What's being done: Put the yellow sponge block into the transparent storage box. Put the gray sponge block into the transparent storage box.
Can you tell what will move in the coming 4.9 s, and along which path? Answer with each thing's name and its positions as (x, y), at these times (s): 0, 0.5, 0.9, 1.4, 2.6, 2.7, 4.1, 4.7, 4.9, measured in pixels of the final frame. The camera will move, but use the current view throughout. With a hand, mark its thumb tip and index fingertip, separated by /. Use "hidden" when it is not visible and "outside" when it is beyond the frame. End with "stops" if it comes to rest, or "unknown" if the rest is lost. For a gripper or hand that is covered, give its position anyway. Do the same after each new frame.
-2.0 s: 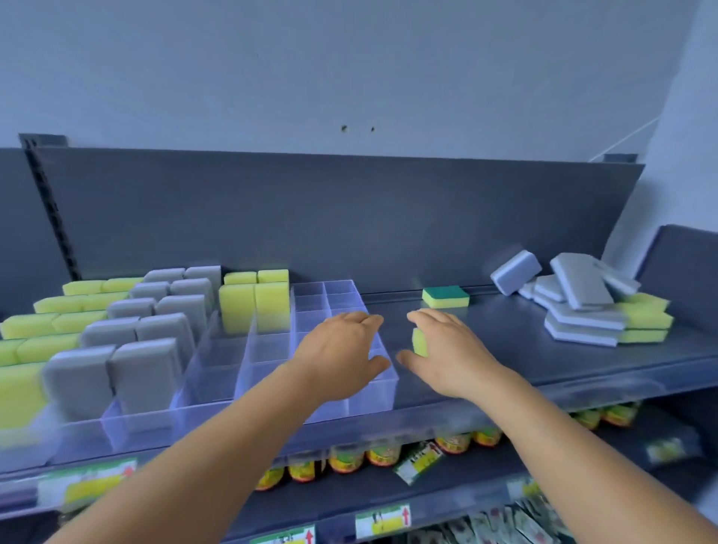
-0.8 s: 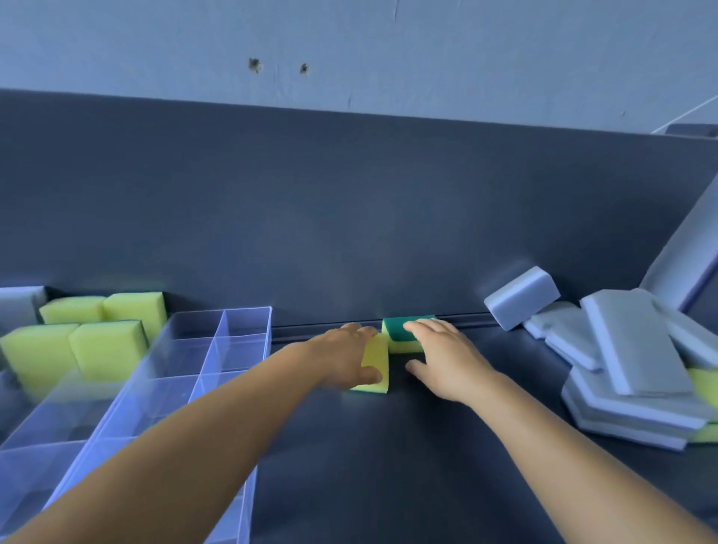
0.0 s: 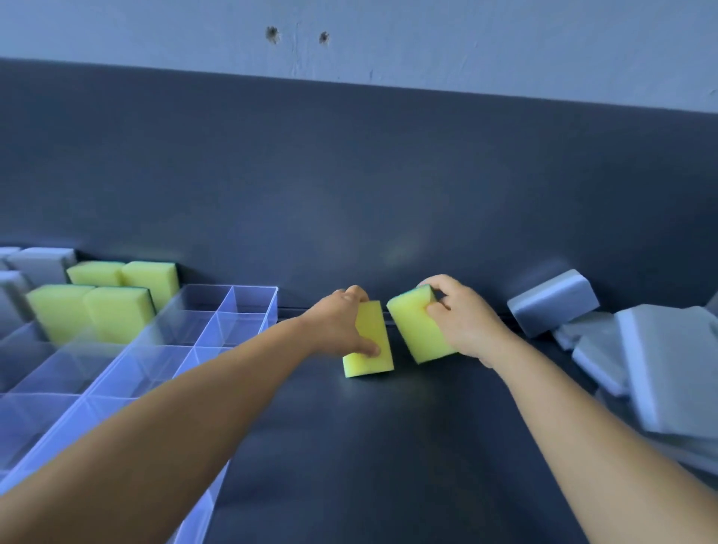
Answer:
yellow sponge with green pad: (368, 340) (364, 331) (264, 312) outside outside outside hidden hidden outside
yellow sponge with green pad: (423, 324) (411, 326) (326, 303) (93, 306) (73, 358) (78, 361) hidden hidden hidden
gray sponge block: (676, 368) (676, 368) (676, 368) (676, 368) (676, 368) (676, 368) (676, 368) (539, 325) (462, 325)
gray sponge block: (670, 446) (670, 446) (670, 446) (670, 446) (670, 446) (670, 446) (670, 446) (536, 328) (499, 294)
left hand: (381, 350)/(367, 299) (371, 311)/(373, 282) (263, 292)/(276, 256) outside/(28, 250) (7, 345)/(26, 316) (8, 346)/(20, 319) (669, 414)/(655, 316) (542, 337)/(503, 302) (463, 328)/(431, 276)
right hand: (434, 300)/(415, 289) (411, 306)/(402, 280) (328, 280)/(321, 252) (99, 285)/(97, 253) (67, 337)/(82, 309) (71, 340)/(88, 310) (678, 366)/outside (559, 340)/(567, 293) (500, 323)/(482, 284)

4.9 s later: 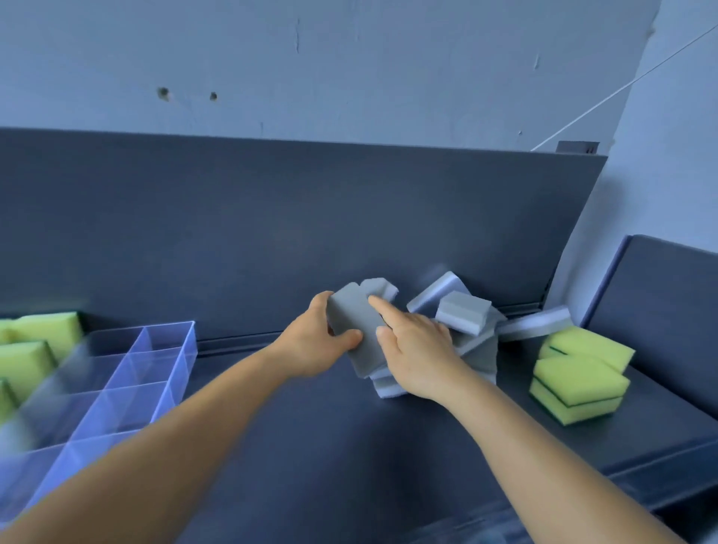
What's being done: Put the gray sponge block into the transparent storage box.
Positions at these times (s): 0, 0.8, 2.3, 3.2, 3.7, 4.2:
gray sponge block: (359, 328) (291, 345) (103, 323) stops
gray sponge block: (381, 297) (341, 314) (145, 315) (159, 316) stops
gray sponge block: hidden (311, 327) (311, 327) (311, 327) (331, 325) (301, 369)
gray sponge block: (392, 385) (392, 385) (392, 385) (392, 385) (353, 359) (347, 371)
left hand: (359, 330)/(332, 290) (277, 339)/(276, 304) (89, 311)/(104, 283) (260, 319)/(272, 276) (310, 329)/(307, 320) (310, 352)/(287, 355)
right hand: (382, 320)/(369, 291) (349, 312)/(359, 313) (157, 304)/(149, 284) (275, 311)/(281, 274) (353, 365)/(361, 335) (325, 353)/(360, 339)

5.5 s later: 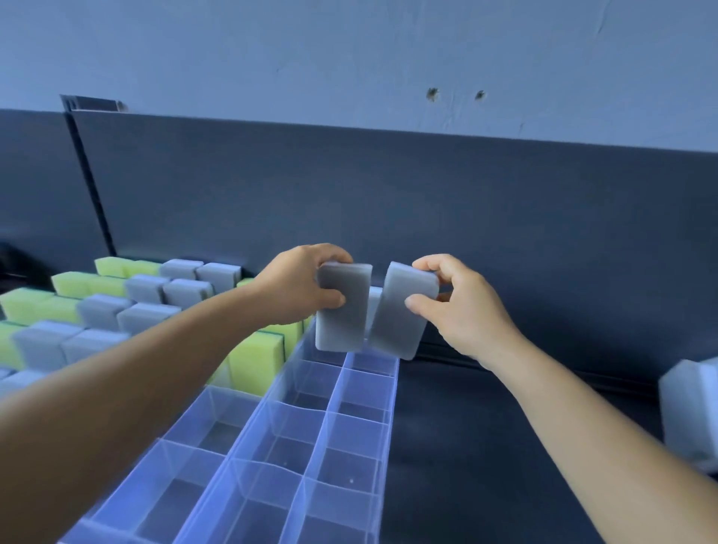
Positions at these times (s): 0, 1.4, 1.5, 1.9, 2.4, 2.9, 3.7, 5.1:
gray sponge block: (342, 306) (325, 324) stops
gray sponge block: (402, 311) (381, 339) stops
gray sponge block: (690, 413) (690, 413) (690, 413) (692, 414) (695, 415) (582, 414) (545, 451) (300, 356)
gray sponge block: outside outside outside outside outside (635, 422) (645, 489) (364, 368)
left hand: (340, 296)/(352, 267) (401, 325)/(402, 276) (442, 332)/(439, 282) (633, 380)/(617, 324) outside/(691, 367) (625, 406)/(589, 386) (593, 459)/(531, 390) (296, 337)/(316, 303)
right hand: (411, 298)/(411, 273) (415, 331)/(435, 276) (454, 337)/(475, 282) (662, 377)/(678, 329) outside (651, 396)/(639, 378) (634, 453)/(640, 449) (385, 343)/(374, 314)

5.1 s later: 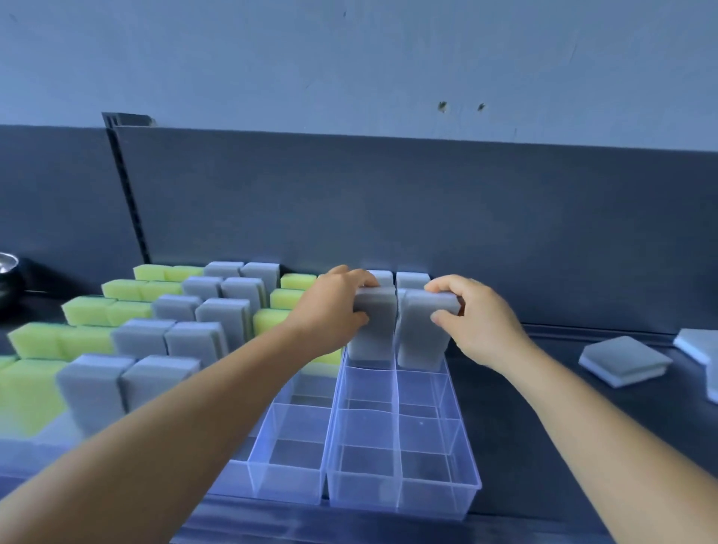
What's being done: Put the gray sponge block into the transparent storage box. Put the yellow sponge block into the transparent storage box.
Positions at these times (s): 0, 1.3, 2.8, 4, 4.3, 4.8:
yellow sponge with green pad: outside outside outside (406, 376) (296, 359) (254, 353)
yellow sponge with green pad: outside outside outside (482, 367) (365, 357) (305, 359)
left hand: (364, 311)/(375, 284) (639, 397)/(617, 343) outside (408, 372)/(413, 326) (285, 351)/(297, 307) (240, 343)/(254, 309)
right hand: (439, 309)/(425, 288) (662, 399)/(665, 357) outside (490, 346)/(472, 308) (384, 335)/(369, 299) (320, 335)/(308, 307)

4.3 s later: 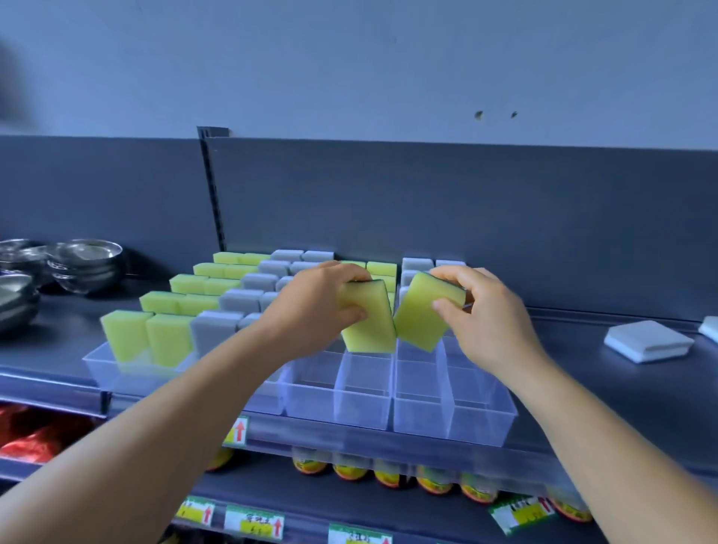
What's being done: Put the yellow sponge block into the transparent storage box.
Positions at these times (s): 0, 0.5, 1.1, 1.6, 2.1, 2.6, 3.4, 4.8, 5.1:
yellow sponge with green pad: (368, 316) (321, 315) (330, 336) (328, 323) stops
yellow sponge with green pad: (426, 311) (371, 318) (369, 336) (370, 328) stops
left hand: (365, 306)/(371, 274) (322, 305)/(330, 280) (331, 320)/(331, 308) (399, 334)/(396, 296) (589, 388)/(569, 346) outside outside outside outside
right hand: (440, 295)/(428, 268) (384, 300)/(373, 279) (371, 323)/(367, 302) (405, 334)/(418, 292) (618, 390)/(633, 334) outside outside outside outside

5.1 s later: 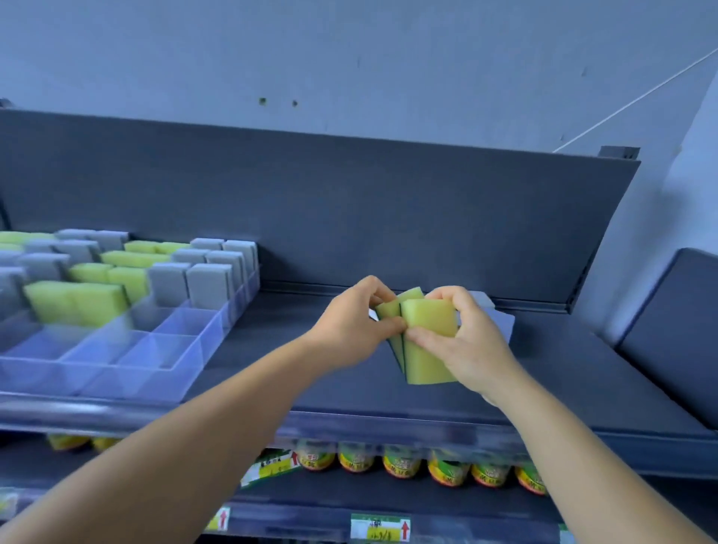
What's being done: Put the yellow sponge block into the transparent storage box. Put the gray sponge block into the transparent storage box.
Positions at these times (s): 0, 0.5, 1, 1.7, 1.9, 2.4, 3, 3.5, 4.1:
yellow sponge with green pad: (430, 340) (168, 341) (35, 300) (54, 326) (50, 334) (57, 334) stops
yellow sponge with green pad: (397, 325) (138, 305) outside outside (1, 334) (6, 330) stops
gray sponge block: (464, 325) (464, 325) (464, 325) (464, 325) (464, 325) (464, 325) (464, 325) (464, 325) (443, 326)
left hand: (405, 321)/(395, 308) (145, 298)/(133, 291) outside outside/(25, 286) (12, 317)/(41, 288) (30, 316)/(49, 282) (207, 327)/(221, 300) (359, 324)/(368, 295) (398, 319)/(396, 303)
right hand: (405, 327)/(423, 301) (168, 312)/(171, 298) (36, 282)/(52, 256) (46, 307)/(59, 289) (44, 315)/(55, 296) (36, 319)/(71, 278) (215, 331)/(249, 290) (386, 334)/(406, 312) (419, 318)/(431, 309)

